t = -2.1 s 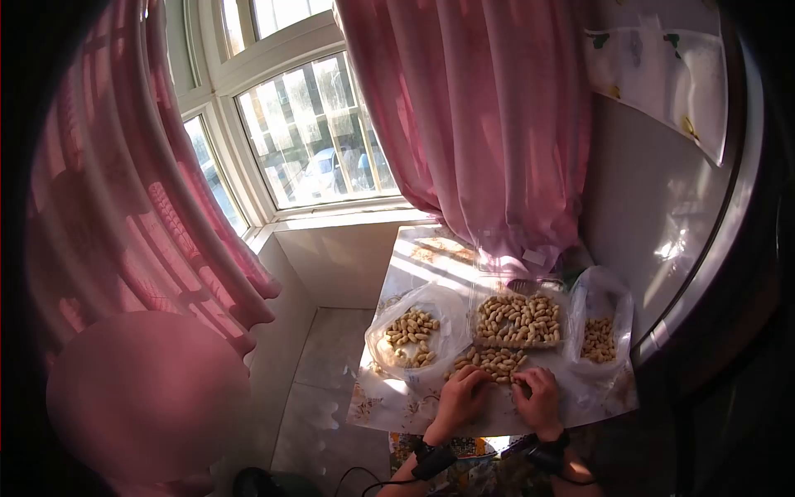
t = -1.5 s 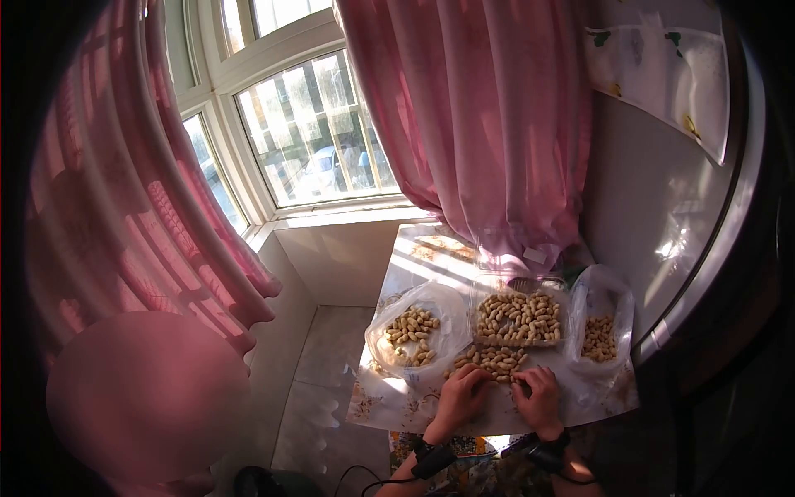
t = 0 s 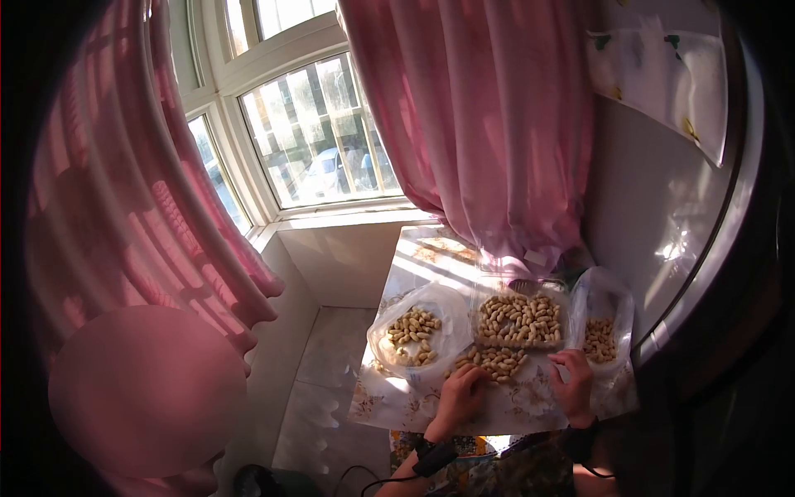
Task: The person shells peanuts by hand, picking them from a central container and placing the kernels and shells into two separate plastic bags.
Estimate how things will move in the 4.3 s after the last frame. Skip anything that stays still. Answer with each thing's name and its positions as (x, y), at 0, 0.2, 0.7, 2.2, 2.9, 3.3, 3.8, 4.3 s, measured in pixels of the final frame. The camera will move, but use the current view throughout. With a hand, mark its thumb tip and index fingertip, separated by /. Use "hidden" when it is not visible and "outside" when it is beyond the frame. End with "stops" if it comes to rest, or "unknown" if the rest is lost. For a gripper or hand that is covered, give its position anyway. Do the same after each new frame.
peanut in shell: hidden hidden (502, 380) (506, 380) (510, 379) (557, 360) hidden hidden
right hand: (553, 368)/(555, 358) (512, 385)/(512, 372) (511, 389)/(512, 376) (517, 387)/(513, 376) (517, 385)/(515, 375) (550, 370)/(551, 364) (567, 361)/(570, 351) (501, 395)/(500, 383)

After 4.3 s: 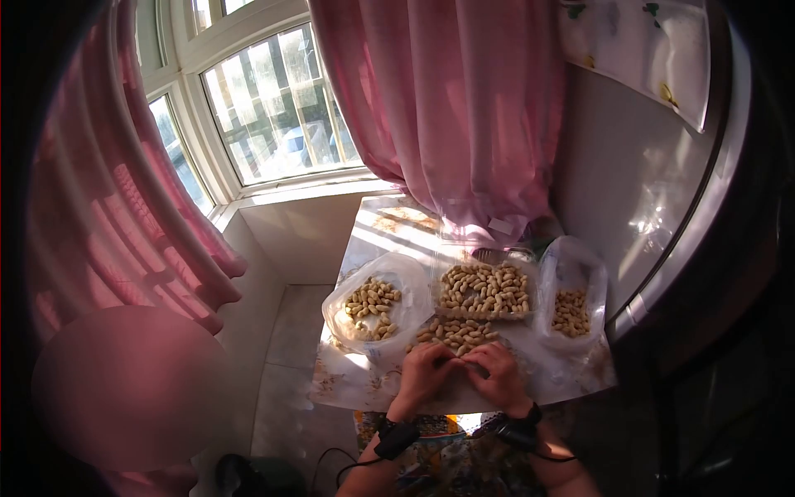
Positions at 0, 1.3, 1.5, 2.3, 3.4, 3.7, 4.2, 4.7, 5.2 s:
peanut in shell: (457, 359) (463, 355) (461, 354) (544, 328) hidden hidden hidden hidden hidden
right hand: (466, 371)/(464, 358) (469, 361)/(473, 355) (468, 361)/(473, 354) (541, 332)/(546, 323) (475, 363)/(475, 352) stops

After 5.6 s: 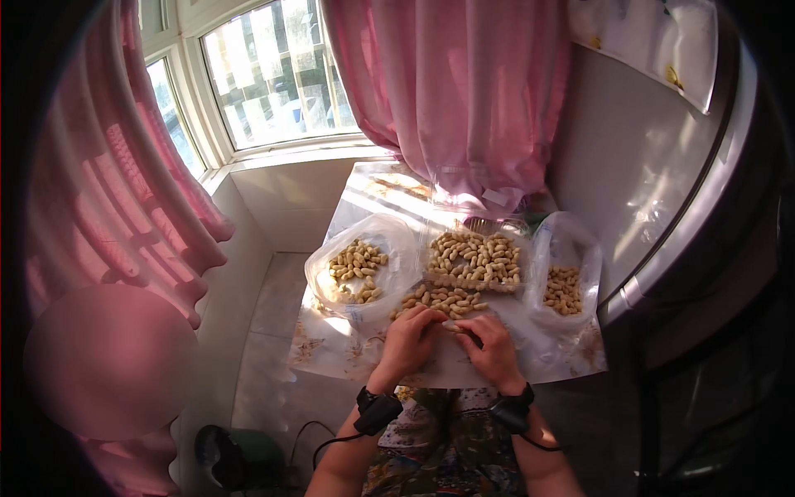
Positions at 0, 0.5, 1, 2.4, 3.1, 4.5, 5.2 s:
peanut in shell: (450, 324) (558, 293) hidden hidden hidden hidden hidden
left hand: (439, 325)/(441, 318) (438, 324)/(440, 320) (438, 325)/(440, 319) (418, 325)/(420, 305) (439, 330)/(440, 317) (445, 330)/(443, 312) (445, 330)/(444, 311)
right hand: (457, 338)/(458, 322) (552, 302)/(560, 292) (542, 309)/(550, 296) (482, 330)/(485, 324) (481, 330)/(485, 325) (560, 299)/(564, 293) (458, 335)/(457, 317)

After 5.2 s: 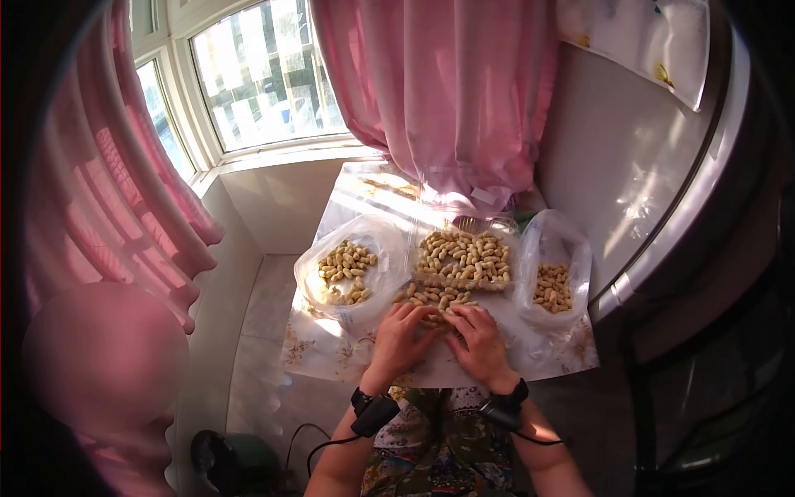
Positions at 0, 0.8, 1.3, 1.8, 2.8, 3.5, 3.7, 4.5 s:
peanut in shell: (441, 316) (454, 328) (457, 327) (459, 327) (462, 321) (565, 293) hidden hidden
right hand: (449, 334)/(447, 317) (453, 335)/(458, 327) (458, 335)/(462, 327) (458, 335)/(464, 326) (462, 330)/(466, 321) (565, 297)/(572, 295) (507, 317)/(513, 311) (458, 335)/(457, 322)

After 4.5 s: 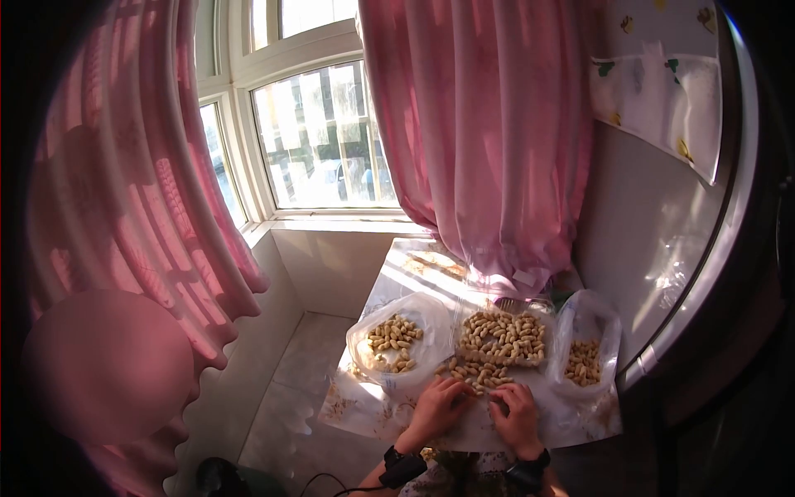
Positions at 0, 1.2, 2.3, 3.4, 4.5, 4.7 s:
right hand: (492, 405)/(492, 394) (480, 410)/(483, 400) (486, 407)/(493, 392) (487, 407)/(492, 398) (530, 393)/(533, 382) (483, 408)/(486, 395)

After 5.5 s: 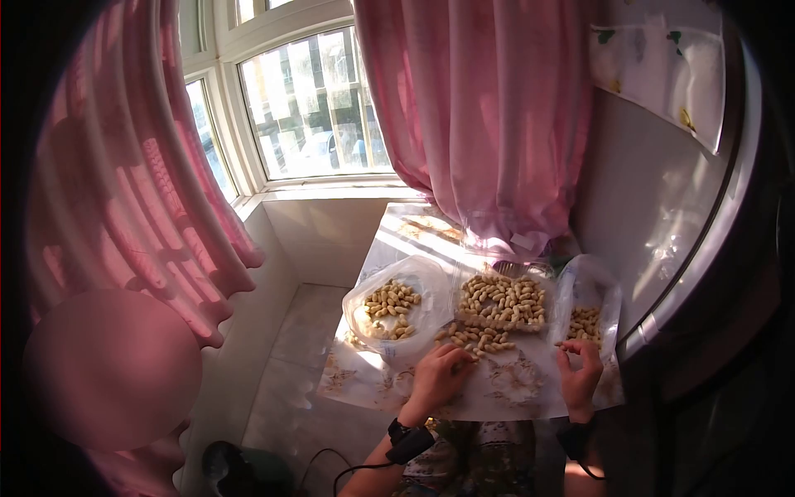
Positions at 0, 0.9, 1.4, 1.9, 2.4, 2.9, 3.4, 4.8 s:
right hand: (559, 353)/(564, 348) (517, 362)/(519, 352) (485, 364)/(486, 352) (480, 368)/(481, 361) (481, 365)/(480, 359) (484, 361)/(483, 353) stops

